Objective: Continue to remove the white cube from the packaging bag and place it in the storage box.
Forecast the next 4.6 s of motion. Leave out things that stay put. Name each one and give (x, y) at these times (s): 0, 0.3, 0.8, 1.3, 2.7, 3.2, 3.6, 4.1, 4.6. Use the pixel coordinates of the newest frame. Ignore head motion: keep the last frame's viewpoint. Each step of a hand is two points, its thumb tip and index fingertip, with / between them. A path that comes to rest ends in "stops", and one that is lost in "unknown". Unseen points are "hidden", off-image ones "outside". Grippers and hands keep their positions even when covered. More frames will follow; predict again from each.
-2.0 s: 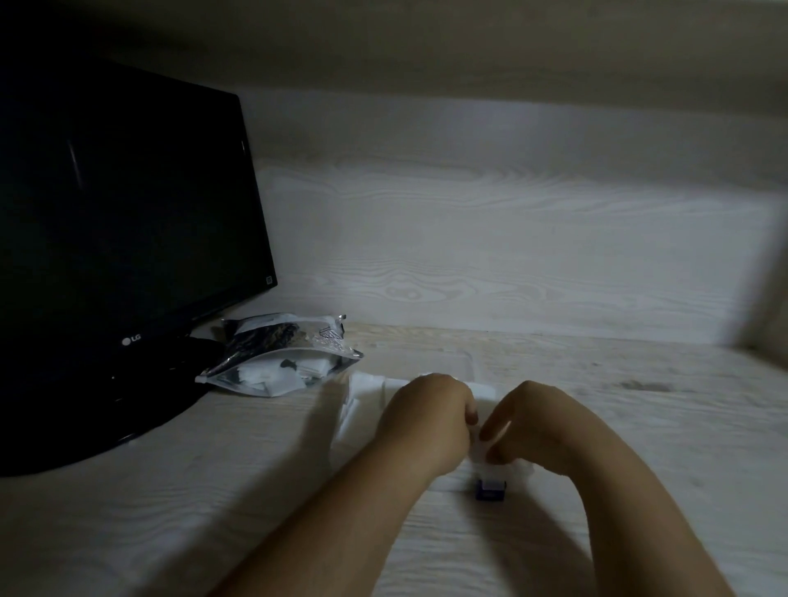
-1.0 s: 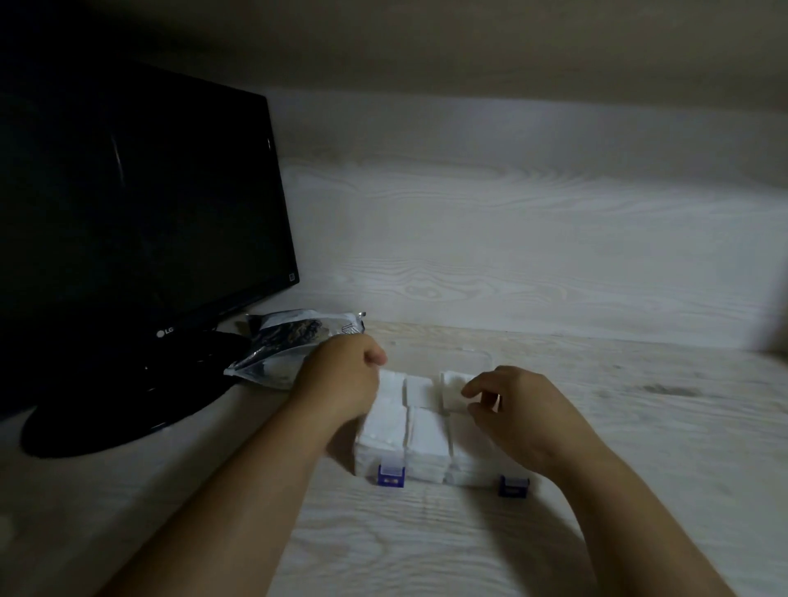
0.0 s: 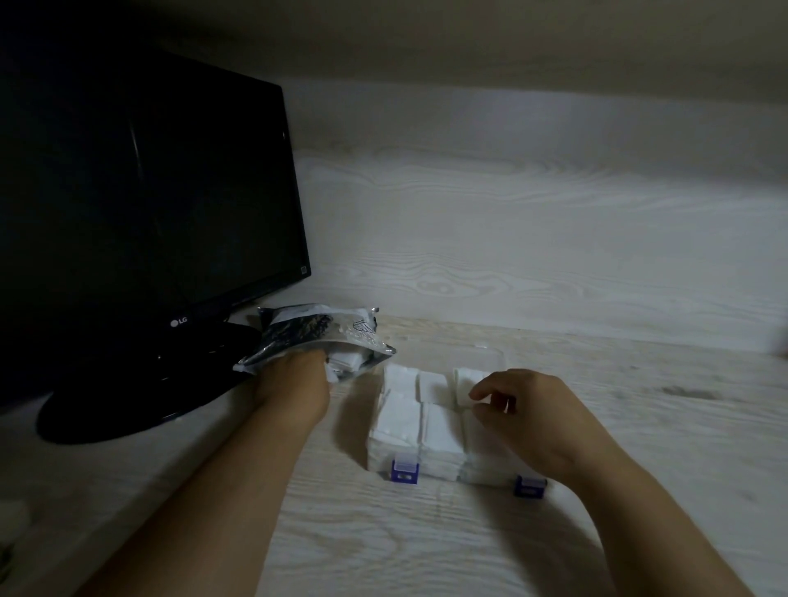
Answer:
white cotton pad: hidden hidden hidden (351, 347) (528, 408) (533, 446) (527, 450) (528, 448) hidden
left hand: (326, 374)/(323, 358) (308, 369)/(318, 349) (306, 364)/(314, 355) (335, 332)/(343, 317) (507, 387)/(500, 382) (517, 432)/(530, 421) (523, 440)/(513, 431) (461, 363)/(482, 364) (328, 373)/(329, 369)
right hand: (477, 398)/(464, 390) (476, 397)/(463, 388) (474, 398)/(462, 389) (475, 393)/(465, 392) (534, 384)/(534, 387) (545, 434)/(530, 426) (532, 451)/(543, 436) (528, 406)/(512, 404) (511, 394)/(485, 387)

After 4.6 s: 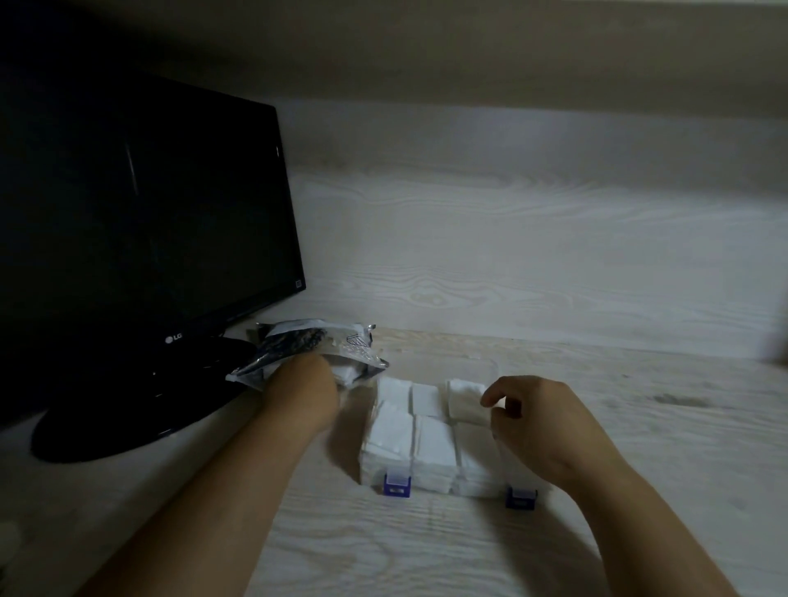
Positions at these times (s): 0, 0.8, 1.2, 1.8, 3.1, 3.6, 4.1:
white cotton pad: hidden hidden hidden (347, 369) (348, 378) (349, 365) (440, 365)
left hand: (321, 386)/(323, 382) (336, 394)/(359, 372) (335, 391)/(355, 364) (337, 395)/(357, 373) (362, 392)/(340, 373) (326, 367)/(333, 357) (406, 372)/(414, 364)
right hand: (502, 405)/(476, 398) (489, 407)/(467, 400) (486, 406)/(467, 398) (483, 407)/(464, 400) (478, 407)/(462, 404) (478, 406)/(463, 405) (485, 375)/(487, 380)

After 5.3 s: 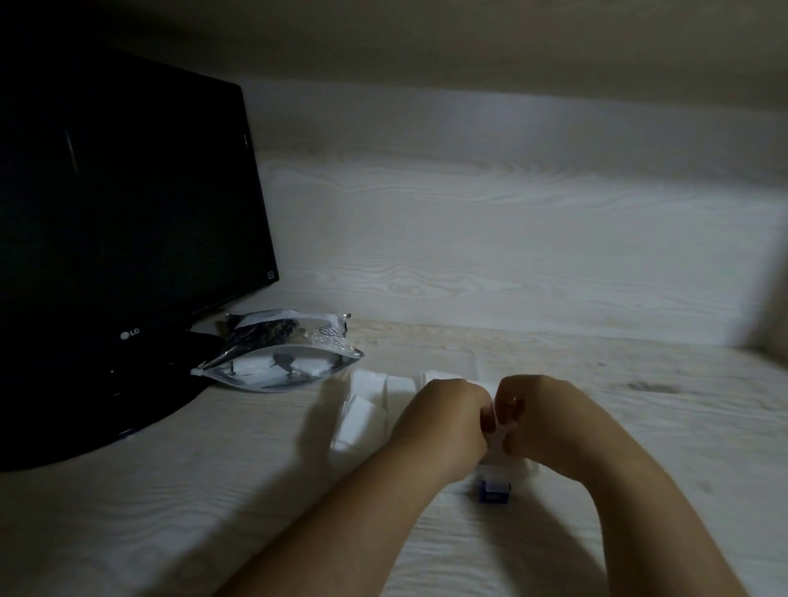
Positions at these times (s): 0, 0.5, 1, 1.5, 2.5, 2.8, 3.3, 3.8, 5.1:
white cotton pad: hidden hidden hidden hidden hidden (318, 369) (334, 353) (415, 356) (500, 445)
left hand: (478, 426)/(497, 420) (477, 429)/(476, 430) (363, 357)/(388, 349) (296, 384)/(307, 366) (300, 388)/(315, 368) (298, 378)/(308, 370) (310, 361)/(317, 358) (389, 370)/(390, 362) (486, 421)/(489, 416)
right hand: (512, 436)/(496, 425) (503, 452)/(502, 438) (473, 399)/(453, 395) (412, 358)/(398, 354) (416, 369)/(403, 359) (415, 370)/(402, 364) (426, 363)/(415, 360) (430, 360)/(442, 360) (498, 430)/(497, 419)

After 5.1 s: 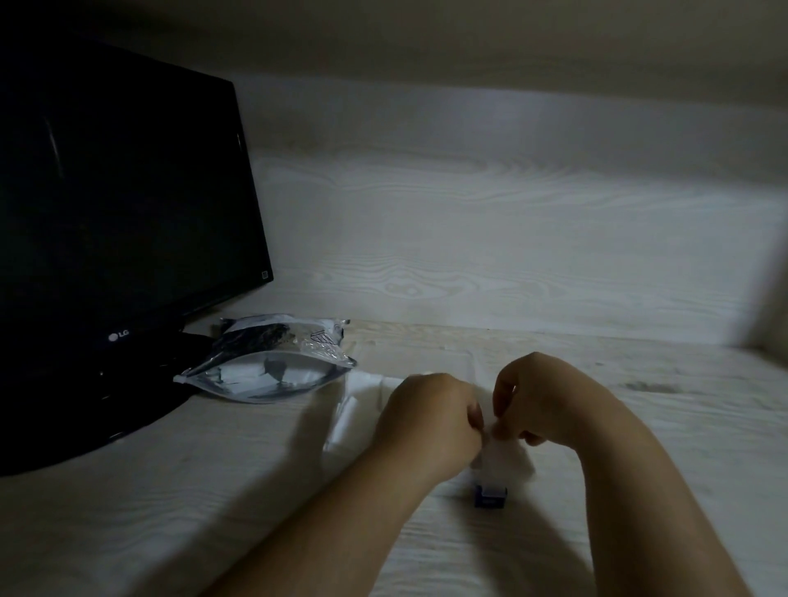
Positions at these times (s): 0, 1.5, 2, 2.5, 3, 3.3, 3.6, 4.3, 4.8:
white cotton pad: hidden hidden hidden hidden hidden hidden hidden (302, 373) (323, 364)
left hand: (483, 423)/(485, 418) (425, 374)/(448, 377) (311, 377)/(324, 371) (298, 398)/(323, 373) (287, 395)/(301, 381) (273, 382)/(285, 367) (264, 391)/(270, 375) (272, 383)/(284, 373) (292, 364)/(299, 354)
right hand: (495, 432)/(494, 421) (489, 394)/(476, 405) (411, 382)/(397, 367) (409, 381)/(392, 366) (405, 388)/(388, 373) (405, 390)/(386, 376) (406, 392)/(385, 379) (405, 391)/(386, 378) (424, 371)/(411, 363)

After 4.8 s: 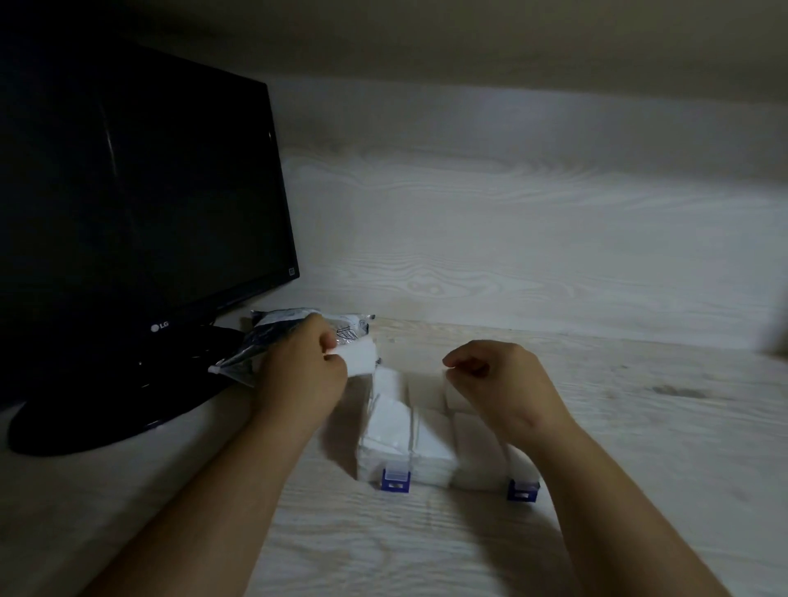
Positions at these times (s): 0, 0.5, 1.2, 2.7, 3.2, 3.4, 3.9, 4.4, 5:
white cotton pad: (355, 358) (391, 351) (390, 366) (393, 384) stops
left hand: (324, 358)/(331, 348) (362, 364)/(375, 355) (378, 366)/(382, 360) (365, 368)/(381, 361) (303, 384)/(314, 375) (312, 390)/(339, 368) (330, 389)/(369, 352) (316, 381)/(331, 360) (322, 387)/(330, 372)
right hand: (453, 369)/(440, 360) (424, 363)/(409, 354) (420, 362)/(394, 357) (431, 374)/(403, 369) (439, 380)/(414, 376) (440, 381)/(415, 377) (436, 381)/(413, 377) stops

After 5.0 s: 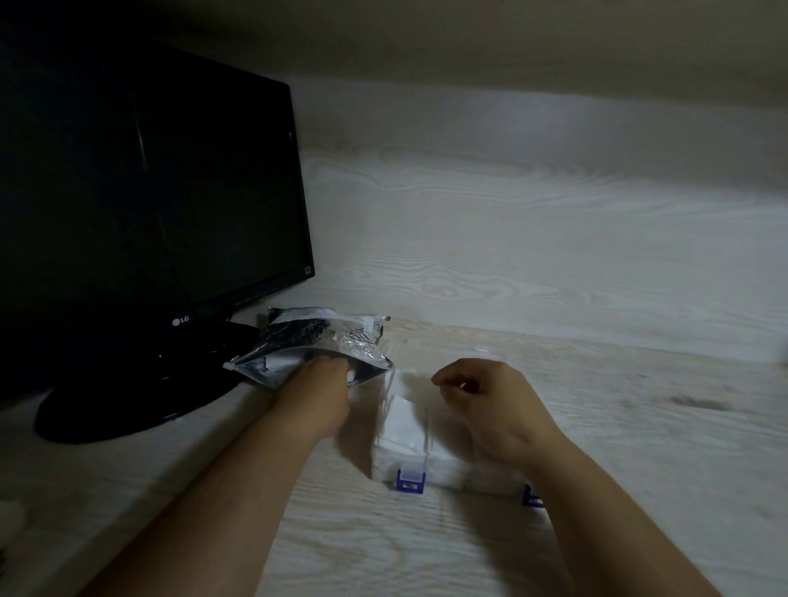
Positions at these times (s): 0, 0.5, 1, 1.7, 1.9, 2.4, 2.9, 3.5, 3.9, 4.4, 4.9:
white cotton pad: hidden (349, 373) (374, 358) (429, 359) (430, 357) (440, 352) (442, 386) (440, 401) (438, 392) stops
left hand: (336, 386)/(344, 371) (322, 360)/(337, 351) (345, 347)/(358, 348) (408, 355)/(417, 342) (407, 357)/(416, 341) (422, 361)/(427, 358) (421, 384)/(439, 370) (429, 393)/(432, 401) (414, 358)/(420, 368) (332, 380)/(350, 364) (343, 395)/(375, 363)
right hand: (447, 381)/(429, 378) (446, 381)/(430, 378) (464, 371)/(446, 366) (454, 354)/(451, 350) (456, 349)/(454, 337) (456, 357)/(452, 351) (457, 379)/(452, 380) (459, 392)/(448, 404) (464, 380)/(441, 375) stops

